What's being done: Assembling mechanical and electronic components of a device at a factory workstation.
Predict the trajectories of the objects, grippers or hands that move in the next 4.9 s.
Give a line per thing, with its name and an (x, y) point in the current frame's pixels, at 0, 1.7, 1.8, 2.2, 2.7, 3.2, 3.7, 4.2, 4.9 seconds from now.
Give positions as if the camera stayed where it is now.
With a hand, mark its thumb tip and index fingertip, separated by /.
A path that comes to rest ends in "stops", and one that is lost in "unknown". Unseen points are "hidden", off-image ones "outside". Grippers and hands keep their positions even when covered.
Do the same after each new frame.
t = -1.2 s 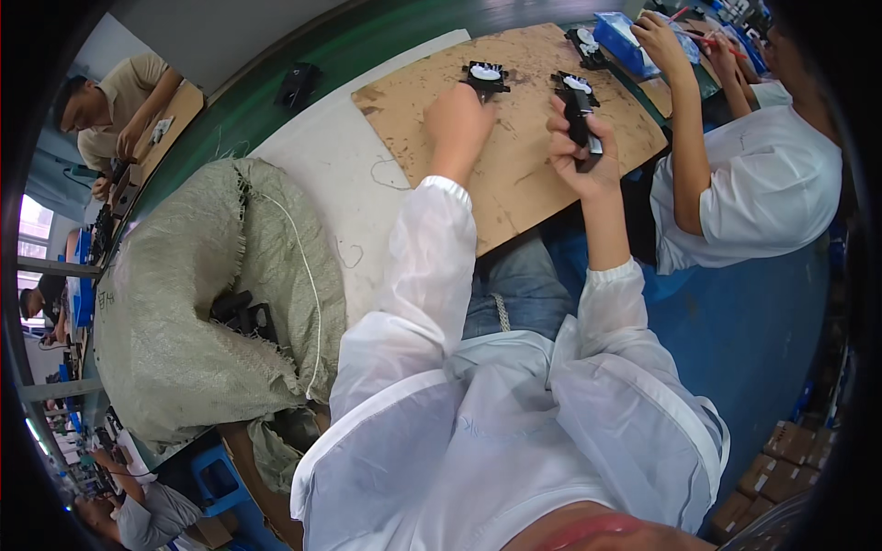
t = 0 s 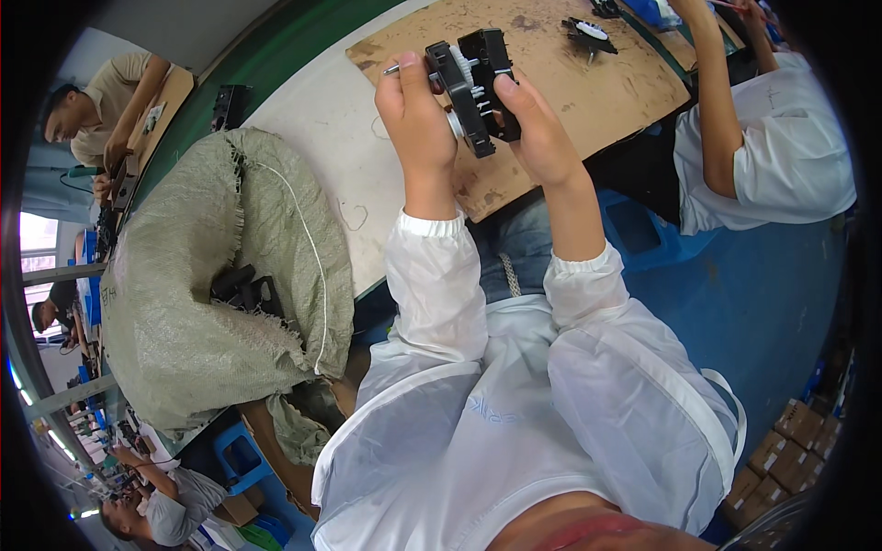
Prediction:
black gearbox half with white gears: (459, 99) (482, 102) (482, 101) (449, 73) (428, 93) (373, 9) (360, 8) (321, 10) (321, 10)
black plastic gearbox cover: (495, 83) (510, 94) (509, 93) (478, 72) (454, 87) (378, 1) (365, 1) (329, 5) (329, 5)
black plastic gearbox cover: hidden hidden hidden hidden hidden (232, 293) (227, 273) (387, 90) (644, 78)
left hand: (405, 56)/(435, 69) (434, 56)/(453, 67) (434, 55)/(452, 66) (510, 110)/(474, 76) (495, 118)/(464, 87) (271, 296)/(258, 295) (271, 276)/(262, 264) (396, 127)/(396, 107) (522, 35)/(501, 38)
right hand: (499, 78)/(464, 72) (516, 72)/(477, 61) (517, 72)/(476, 62) (557, 63)/(507, 32) (539, 47)/(491, 33) outside (325, 56)/(319, 56) (390, 76)/(374, 101) (626, 104)/(619, 46)

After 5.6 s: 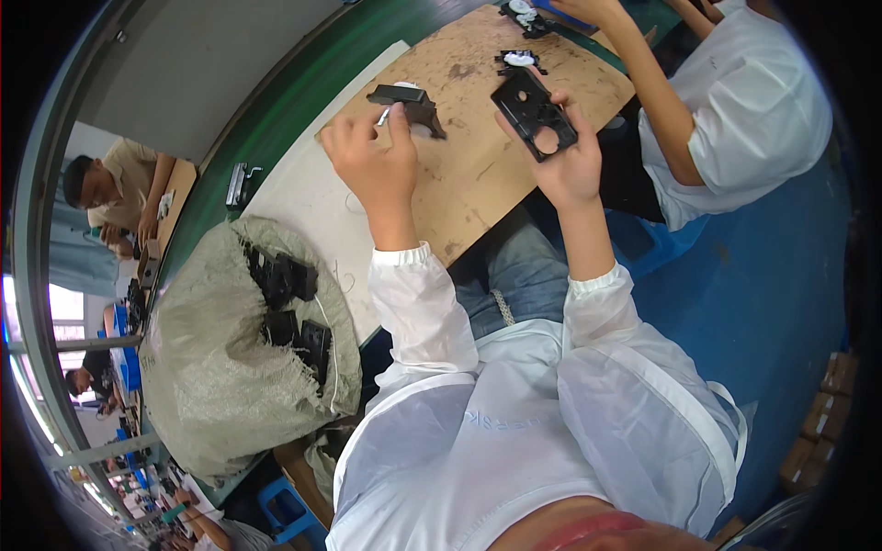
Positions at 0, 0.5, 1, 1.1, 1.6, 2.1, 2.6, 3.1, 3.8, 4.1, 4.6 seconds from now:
black gearbox half with white gears: (408, 107) (393, 170) (397, 173) (400, 175) (400, 175) (336, 206) (302, 89) (269, 125) stops
black plastic gearbox cover: (533, 114) (406, 163) (404, 170) (407, 170) (399, 181) (342, 201) (304, 84) (273, 123) stops
black gearbox half with white gears: (520, 61) (520, 61) (520, 61) (520, 61) (520, 61) (520, 61) (520, 61) (520, 61) (516, 62) (448, 135) (390, 166)
black plastic gearbox cover: (303, 280) (303, 280) (303, 280) (303, 280) (303, 280) (303, 280) (285, 268) (446, 83) (631, 154) (550, 120) (404, 140)
left hand: (398, 111)/(388, 116) (346, 144)/(372, 138) (359, 140)/(383, 139) (364, 138)/(385, 137) (380, 139)/(397, 135) (386, 187)/(361, 162) (288, 277)/(275, 281) (450, 125)/(435, 108) (515, 74)/(504, 74) (390, 109)/(415, 104) (338, 147)/(365, 140)
right hand: (574, 107)/(553, 89) (444, 166)/(416, 92) (446, 155)/(418, 97) (448, 136)/(419, 96) (432, 140)/(411, 107) (399, 115)/(380, 112) (305, 66)/(315, 73) (463, 45)/(425, 72) (672, 175)/(648, 124) (603, 145)/(581, 107) (437, 166)/(432, 143)

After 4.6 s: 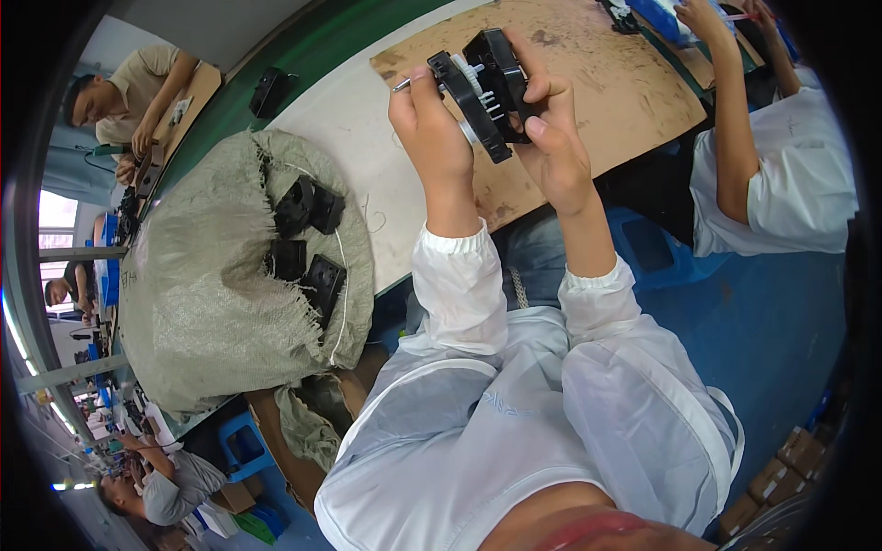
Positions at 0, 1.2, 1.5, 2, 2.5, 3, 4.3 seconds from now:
black gearbox half with white gears: (469, 106) (462, 111) (460, 113) (456, 103) (458, 114) hidden (266, 95)
black plastic gearbox cover: (503, 83) (484, 95) (479, 98) (477, 96) (484, 112) hidden (273, 92)
black plastic gearbox cover: (324, 209) (324, 209) (324, 209) (324, 209) (324, 209) (320, 192) (608, 143)
left hand: (416, 70)/(446, 72) (418, 82)/(439, 86) (420, 85)/(443, 92) (447, 84)/(453, 78) (508, 140)/(487, 110) (315, 205)/(287, 206) (594, 57)/(577, 41)
right hand: (534, 121)/(532, 96) (518, 119)/(520, 101) (514, 128)/(511, 113) (507, 133)/(497, 70) (537, 67)/(500, 49) outside (653, 132)/(601, 109)

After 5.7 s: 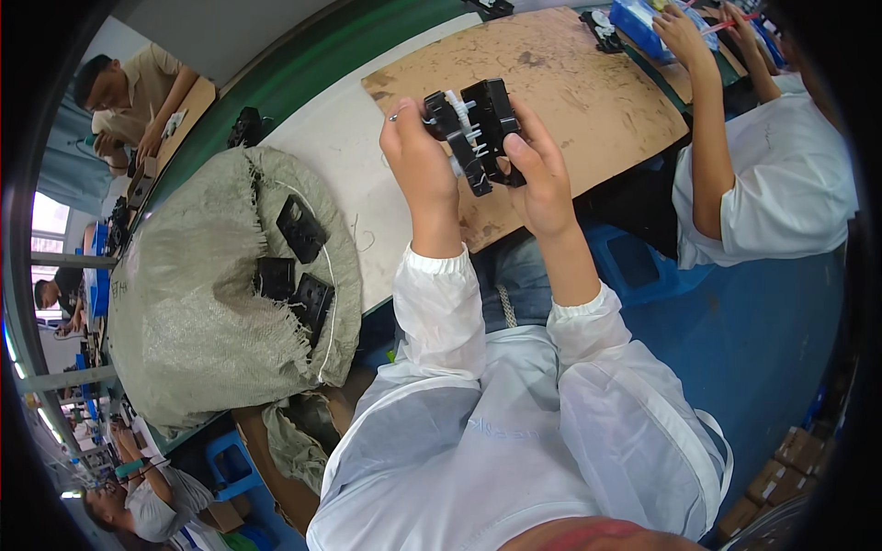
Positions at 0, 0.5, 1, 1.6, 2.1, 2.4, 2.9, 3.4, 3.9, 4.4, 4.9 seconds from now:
black gearbox half with white gears: (459, 141) (456, 145) (456, 145) (462, 144) (468, 149) (463, 146) (422, 129) (364, 97) (357, 34) (337, 37) (337, 37)
black plastic gearbox cover: (496, 129) (483, 133) (483, 133) (484, 132) (484, 139) (475, 140) (433, 126) (375, 90) (360, 28) (340, 32) (340, 32)
black plastic gearbox cover: (300, 229) (300, 229) (300, 229) (300, 229) (300, 229) (300, 229) (300, 229) (300, 229) (284, 207) (572, 78) (636, 122)
left hand: (403, 98)/(429, 108) (401, 104)/(428, 112) (407, 104)/(436, 110) (413, 104)/(439, 112) (420, 105)/(451, 124) (423, 106)/(452, 120) (471, 145)/(449, 116) (380, 144)/(340, 134) (310, 219)/(298, 221) (535, 82)/(530, 71) (539, 91)/(528, 92)

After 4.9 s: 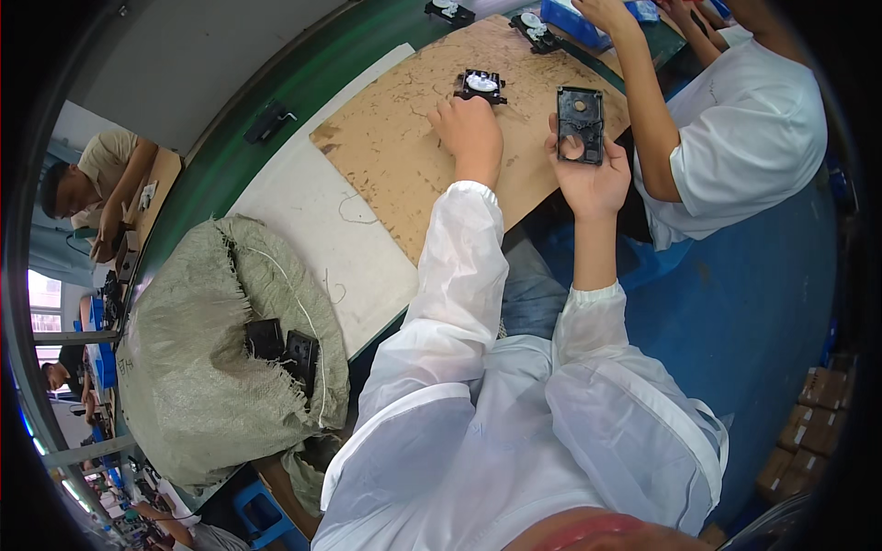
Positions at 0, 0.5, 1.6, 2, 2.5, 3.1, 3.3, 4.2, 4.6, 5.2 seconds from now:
black gearbox half with white gears: (480, 87) (426, 165) (443, 179) (430, 184) (405, 165) (405, 185) (317, 171) (273, 126) stops
black plastic gearbox cover: (580, 125) (494, 143) (463, 168) (450, 170) (428, 160) (427, 175) (336, 152) (278, 123) stops
black gearbox half with white gears: hidden hidden hidden hidden (514, 75) (514, 75) (514, 75) (514, 75) (514, 75) (473, 113)
black plastic gearbox cover: (300, 361) (300, 361) (300, 361) (300, 361) (300, 361) (300, 361) (300, 361) (316, 214) (601, 152) (577, 150)
left hand: (482, 113)/(472, 116) (385, 134)/(399, 135) (400, 143)/(417, 147) (382, 156)/(401, 155) (465, 174)/(414, 143) (441, 200)/(409, 163) (353, 205)/(308, 190) (315, 209)/(280, 206) (500, 98)/(489, 95) (463, 82)/(457, 89)
right hand: (608, 138)/(592, 109) (519, 142)/(494, 108) (472, 158)/(447, 132) (461, 174)/(438, 138) (491, 143)/(455, 112) (467, 128)/(437, 113) (348, 75)/(339, 88) (352, 234)/(314, 185) (603, 158)/(594, 127) (589, 151)/(544, 117)

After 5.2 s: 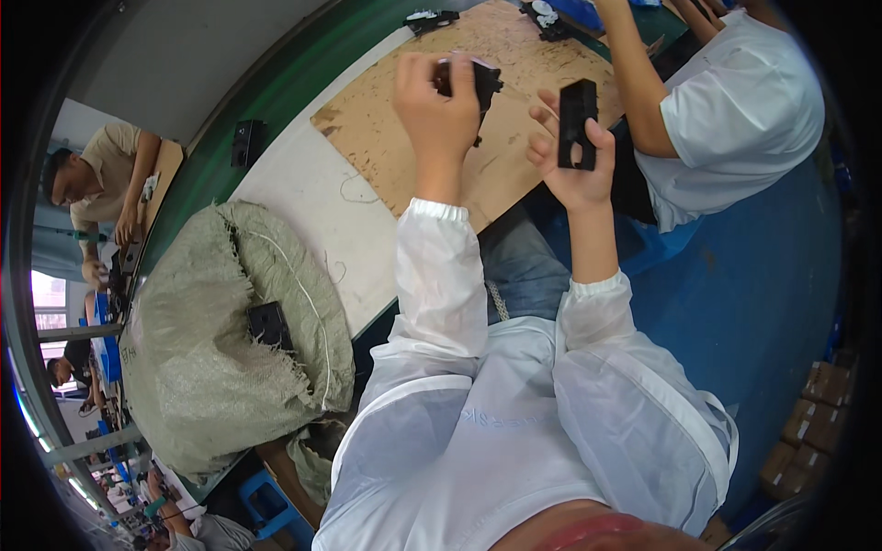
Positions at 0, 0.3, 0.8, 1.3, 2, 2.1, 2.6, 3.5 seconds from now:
black gearbox half with white gears: (471, 90) (420, 147) (412, 160) (432, 164) (447, 167) (449, 166) (451, 173) (438, 133)
black plastic gearbox cover: (577, 124) (509, 131) (475, 169) (477, 161) (479, 164) (477, 163) (470, 167) (455, 130)
left hand: (460, 59)/(454, 66) (359, 100)/(389, 113) (353, 121)/(386, 119) (378, 116)/(415, 126) (394, 115)/(427, 131) (396, 117)/(428, 135) (401, 126)/(431, 147) (449, 157)/(424, 118)
right hand: (590, 125)/(543, 93) (517, 125)/(487, 95) (487, 124)/(457, 97) (471, 144)/(450, 101) (477, 145)/(441, 105) (481, 138)/(440, 104) (464, 135)/(432, 132) (509, 87)/(463, 89)

